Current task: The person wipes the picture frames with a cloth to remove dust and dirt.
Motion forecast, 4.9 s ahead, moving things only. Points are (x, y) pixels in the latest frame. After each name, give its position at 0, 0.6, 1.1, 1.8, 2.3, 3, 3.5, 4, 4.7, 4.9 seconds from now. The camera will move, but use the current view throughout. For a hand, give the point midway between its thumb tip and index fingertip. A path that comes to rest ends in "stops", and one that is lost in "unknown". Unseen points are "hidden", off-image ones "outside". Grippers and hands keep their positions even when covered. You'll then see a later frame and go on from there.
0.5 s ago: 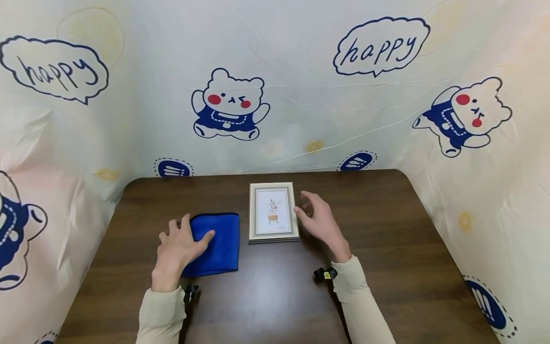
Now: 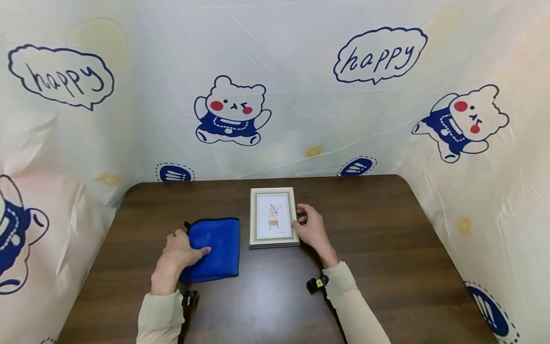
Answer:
blue cleaning cloth with black trim: (212, 248) (212, 246) (210, 239) (231, 185) (258, 167) (278, 174) (274, 179) (271, 179) (255, 181) (246, 182)
left hand: (185, 242) (189, 235) (194, 230) (218, 184) (247, 169) (274, 181) (278, 188) (275, 188) (255, 186) (246, 188)

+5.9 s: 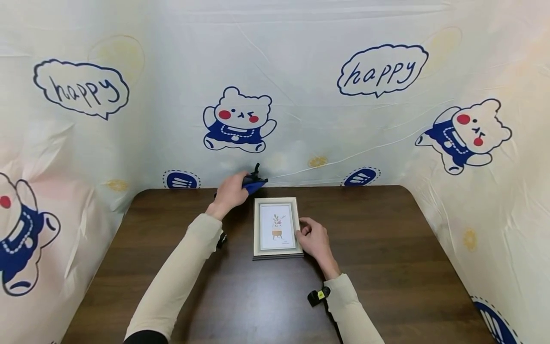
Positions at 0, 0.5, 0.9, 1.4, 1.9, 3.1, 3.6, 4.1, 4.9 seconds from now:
blue cleaning cloth with black trim: (250, 184) (270, 182) (279, 185) (282, 190) (281, 190) (253, 190) (242, 191) (240, 190) (261, 177)
left hand: (238, 182) (261, 180) (273, 185) (286, 191) (285, 192) (255, 192) (241, 192) (229, 188) (249, 176)

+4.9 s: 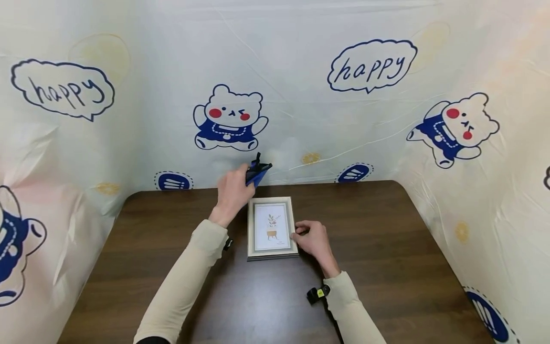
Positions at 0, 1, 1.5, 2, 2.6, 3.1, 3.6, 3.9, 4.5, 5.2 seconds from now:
blue cleaning cloth with black trim: (253, 177) (271, 200) (269, 200) (260, 202) (243, 203) (246, 197) (262, 180) (275, 186) (275, 199) (270, 200)
left hand: (242, 176) (277, 208) (273, 209) (263, 210) (246, 209) (237, 197) (252, 181) (269, 188) (277, 209) (271, 211)

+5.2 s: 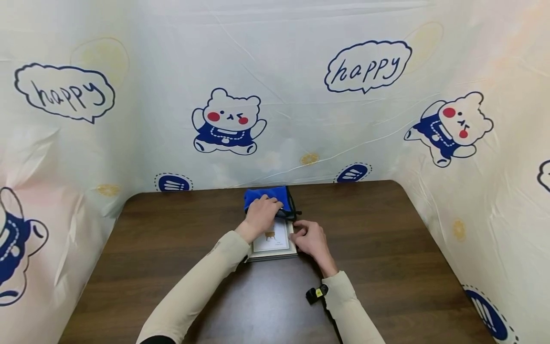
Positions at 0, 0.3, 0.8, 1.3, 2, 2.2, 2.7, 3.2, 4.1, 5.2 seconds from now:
blue cleaning cloth with black trim: (269, 201) (265, 202) (254, 202) (244, 203) (239, 206) (239, 208) (241, 218) (239, 229) (237, 253) (215, 216)
left hand: (270, 212) (267, 213) (255, 211) (246, 209) (228, 201) (229, 204) (228, 210) (227, 222) (228, 248) (201, 205)

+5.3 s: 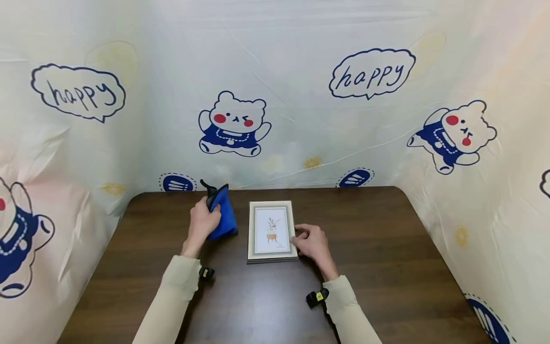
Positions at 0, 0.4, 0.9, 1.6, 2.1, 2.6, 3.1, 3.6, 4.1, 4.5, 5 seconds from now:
blue cleaning cloth with black trim: (222, 213) (239, 211) (240, 215) (239, 227) (238, 240) (237, 251) (236, 260) (233, 269) (220, 250) (225, 215) (254, 197)
left hand: (208, 203) (227, 205) (230, 205) (227, 215) (227, 229) (226, 238) (226, 246) (227, 256) (214, 234) (213, 205) (239, 200)

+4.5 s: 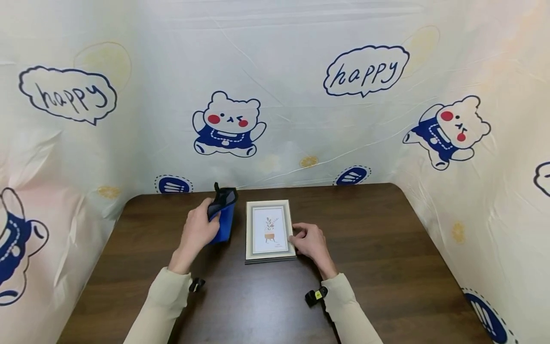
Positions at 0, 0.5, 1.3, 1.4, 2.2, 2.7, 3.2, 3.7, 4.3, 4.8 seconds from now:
blue cleaning cloth with black trim: (222, 216) (251, 197) (247, 210) (246, 210) (245, 221) (244, 234) (244, 245) (245, 253) (241, 245) (230, 206)
left hand: (210, 207) (236, 200) (246, 216) (246, 217) (245, 228) (243, 241) (243, 252) (240, 260) (227, 243) (214, 204)

